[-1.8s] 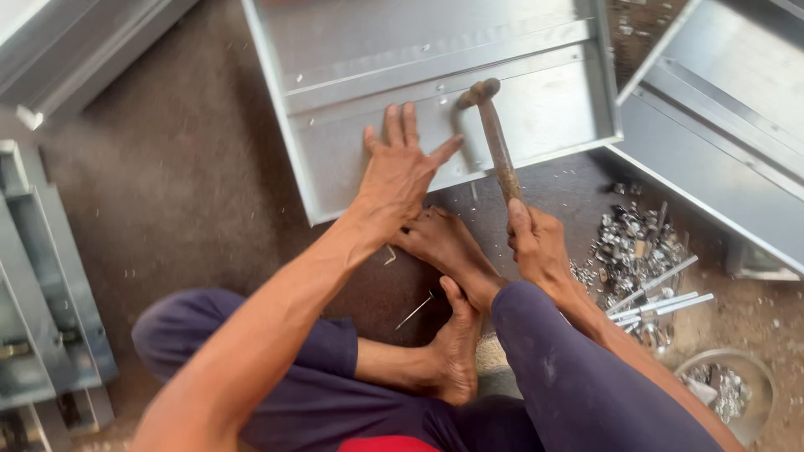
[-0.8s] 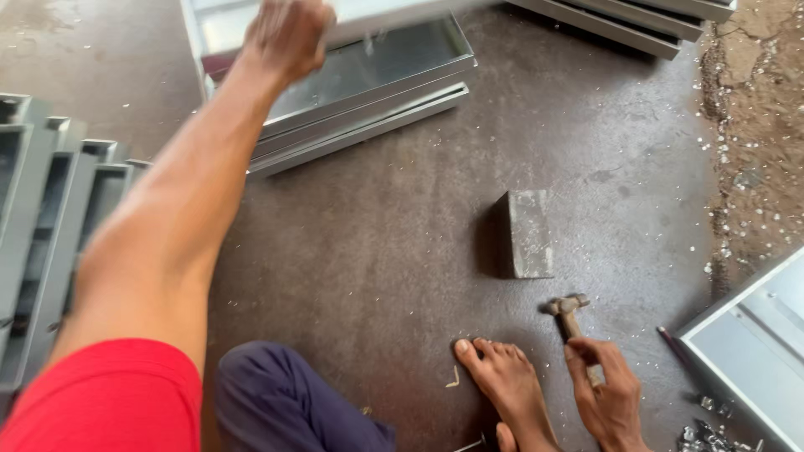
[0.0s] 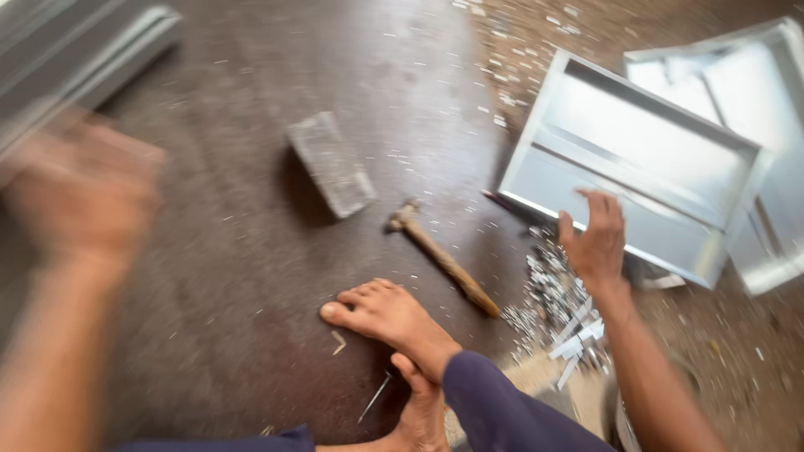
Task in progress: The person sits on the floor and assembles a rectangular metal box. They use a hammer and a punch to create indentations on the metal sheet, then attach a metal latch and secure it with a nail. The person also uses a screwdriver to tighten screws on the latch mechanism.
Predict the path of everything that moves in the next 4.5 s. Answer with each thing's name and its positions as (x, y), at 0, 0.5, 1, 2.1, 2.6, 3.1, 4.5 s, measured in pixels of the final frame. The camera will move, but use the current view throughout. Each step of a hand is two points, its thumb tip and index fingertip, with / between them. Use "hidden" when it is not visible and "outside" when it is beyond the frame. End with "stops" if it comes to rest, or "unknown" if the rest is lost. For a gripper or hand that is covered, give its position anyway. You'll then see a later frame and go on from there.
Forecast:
ribbed sheet-metal tray panel: (634, 169) (684, 173) (403, 144) (344, 218) (365, 221) stops
wooden-handled hammer: (442, 257) (442, 257) (442, 257) (442, 257) (442, 257) (442, 257) (571, 325)
gray metal anvil block: (332, 163) (355, 197) (393, 305) stops
right hand: (350, 321)/(331, 315) (353, 333)/(340, 321) (372, 337)/(399, 328) (540, 246)/(539, 243) (606, 259)/(605, 256) (595, 333)/(601, 338) (580, 366)/(590, 336)

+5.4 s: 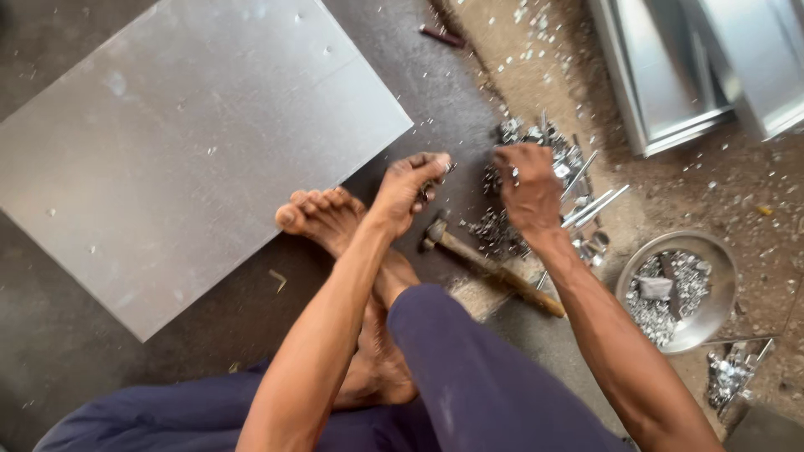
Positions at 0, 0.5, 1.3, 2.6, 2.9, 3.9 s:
ribbed sheet-metal tray panel: (199, 151) (199, 151) (162, 127) (206, 145) stops
metal latch rod with hasp: hidden hidden hidden hidden (569, 208) (277, 171)
left hand: (444, 163)/(444, 167) (385, 163)/(390, 162) (32, 236)/(58, 241) (245, 223)/(238, 226) (219, 198)/(180, 168) (238, 233)/(218, 219)
right hand: (495, 165)/(498, 158) (507, 180)/(509, 172) (357, 103)/(363, 86) (566, 191)/(574, 204) (561, 239)/(578, 236) (301, 210)/(307, 213)

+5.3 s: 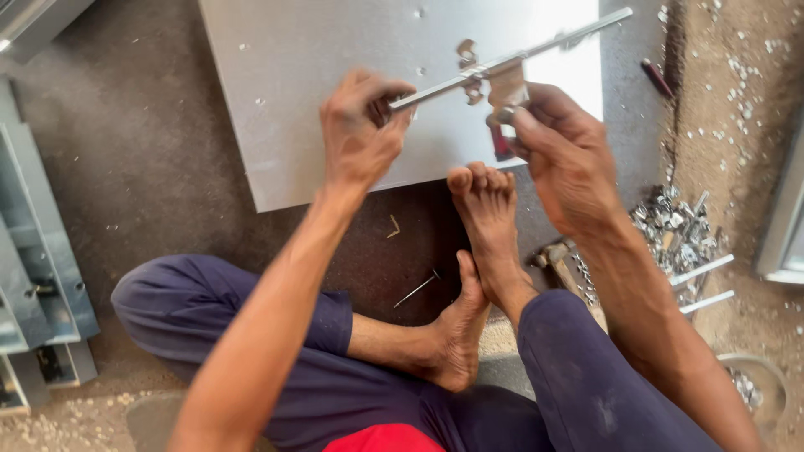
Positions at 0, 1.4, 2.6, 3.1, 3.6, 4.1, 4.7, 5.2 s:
metal latch rod with hasp: (506, 73) (780, 95) (456, 157) (412, 144) (415, 139) (416, 136) (424, 138) (423, 135)
small metal saddle bracket: (472, 85) (735, 96) (452, 130) (404, 127) (409, 121) (410, 118) (419, 119) (409, 79)
small metal saddle bracket: hidden hidden (438, 175) (422, 165) (427, 158) (422, 156) stops
left hand: (410, 102)/(409, 93) (616, 24)/(635, 19) (403, 146)/(408, 123) (403, 183)/(400, 167) (407, 172)/(404, 159) (408, 169)/(405, 156) (416, 111)/(399, 87) (436, 118)/(404, 38)
right hand: (515, 115)/(498, 103) (770, 150)/(760, 119) (495, 167)/(482, 154) (451, 164)/(437, 136) (452, 159)/(439, 129) (458, 150)/(445, 129) (454, 155)/(448, 128) (573, 83)/(567, 70)

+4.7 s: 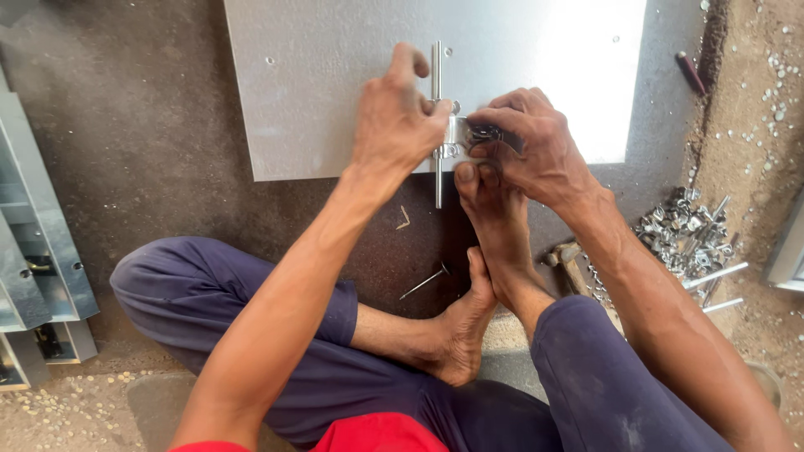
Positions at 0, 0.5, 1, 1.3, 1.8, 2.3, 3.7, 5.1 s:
metal latch rod with hasp: (443, 128) (443, 125) (441, 127) (437, 129) (432, 128) (430, 126) (430, 130) (423, 134)
small metal saddle bracket: (440, 107) (434, 62) (433, 62) (430, 64) (425, 64) (423, 64) (420, 65) (415, 68)
short maroon marker pen: (690, 73) (690, 73) (722, 34) (555, 119) (460, 160) (434, 158) (451, 61) (426, 78)
left hand: (437, 98)/(421, 70) (458, 107)/(432, 16) (440, 147)/(434, 35) (436, 143)/(431, 40) (434, 141)/(425, 40) (433, 138)/(424, 41) (432, 140)/(427, 41) (432, 142)/(425, 60)
right hand: (473, 149)/(471, 120) (610, 81)/(605, 66) (721, 57)/(724, 33) (547, 116)/(545, 113) (446, 164)/(448, 149) (426, 163)/(418, 153) (450, 63)/(448, 55) (418, 87)/(415, 70)

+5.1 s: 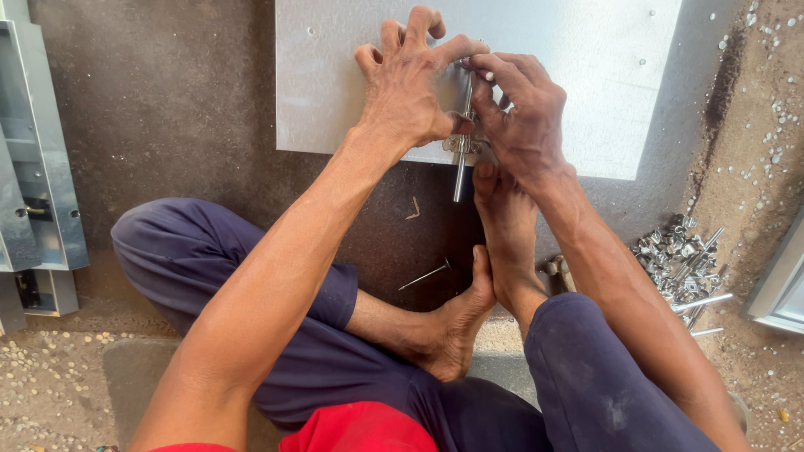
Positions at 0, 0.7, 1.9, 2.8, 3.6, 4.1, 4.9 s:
ribbed sheet-metal tray panel: (471, 69) (471, 69) (471, 69) (471, 69) (471, 69) (502, 75) (505, 65)
metal latch rod with hasp: (467, 128) (484, 124) (479, 119) (484, 112) (413, 220) (378, 190) (378, 190)
small metal saddle bracket: (471, 63) (495, 59) (493, 52) (500, 49) (456, 200) stops
small metal saddle bracket: (462, 146) (462, 146) (462, 146) (462, 146) (387, 235) stops
small metal latch catch: hidden hidden (517, 133) (521, 132) (627, 194) (638, 184) (638, 184)
short maroon marker pen: (481, 73) (563, 158) (577, 148) (652, 150) (690, 212) stops
left hand: (473, 137)/(483, 56) (478, 132)/(493, 61) (510, 148)/(511, 123) (508, 154)/(510, 105) (413, 173)/(396, 161) (403, 85)/(402, 117) (416, 125)/(414, 124)
right hand: (474, 81)/(475, 63) (563, 150)/(543, 148) (532, 157)/(534, 143) (608, 168)/(616, 136) (626, 194)/(626, 193) (714, 127)/(698, 135) (646, 141)/(643, 147)

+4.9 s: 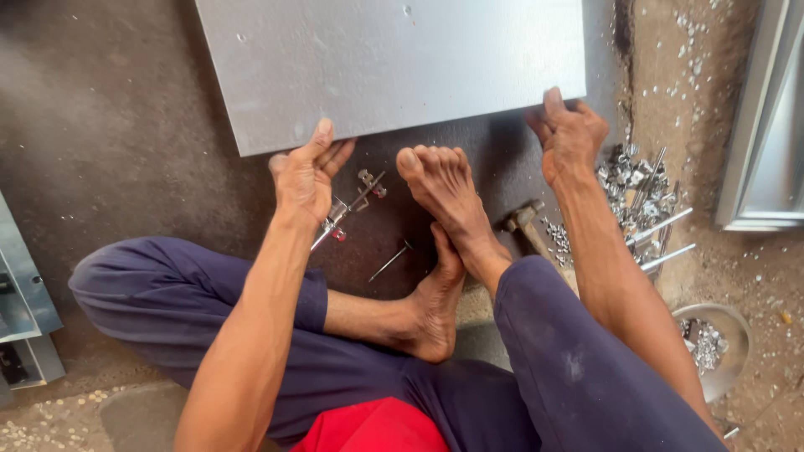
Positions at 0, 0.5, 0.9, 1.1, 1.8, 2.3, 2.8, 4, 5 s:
ribbed sheet-metal tray panel: (400, 53) (404, 59) (419, 66) (404, 74) stops
wooden-handled hammer: (535, 239) (535, 239) (535, 239) (535, 239) (544, 216) (494, 151) (539, 158) (502, 164) (522, 134)
steel punch: hidden hidden hidden hidden (394, 102) (403, 103) (427, 96) (410, 116) (456, 71)
left hand: (326, 126)/(329, 126) (336, 137)/(340, 140) (351, 149)/(345, 139) (369, 192)/(356, 186) (399, 111)/(400, 98) (405, 109)/(408, 89) (427, 111)/(431, 97) (416, 121)/(409, 117) (456, 83)/(454, 74)
right hand: (553, 94)/(554, 100) (559, 101)/(564, 105) (566, 109)/(570, 111) (547, 127)/(561, 114) (475, 218)/(486, 173) (530, 218)/(528, 194) (553, 234)/(548, 200) (529, 215)/(527, 199) (559, 195)/(553, 187)

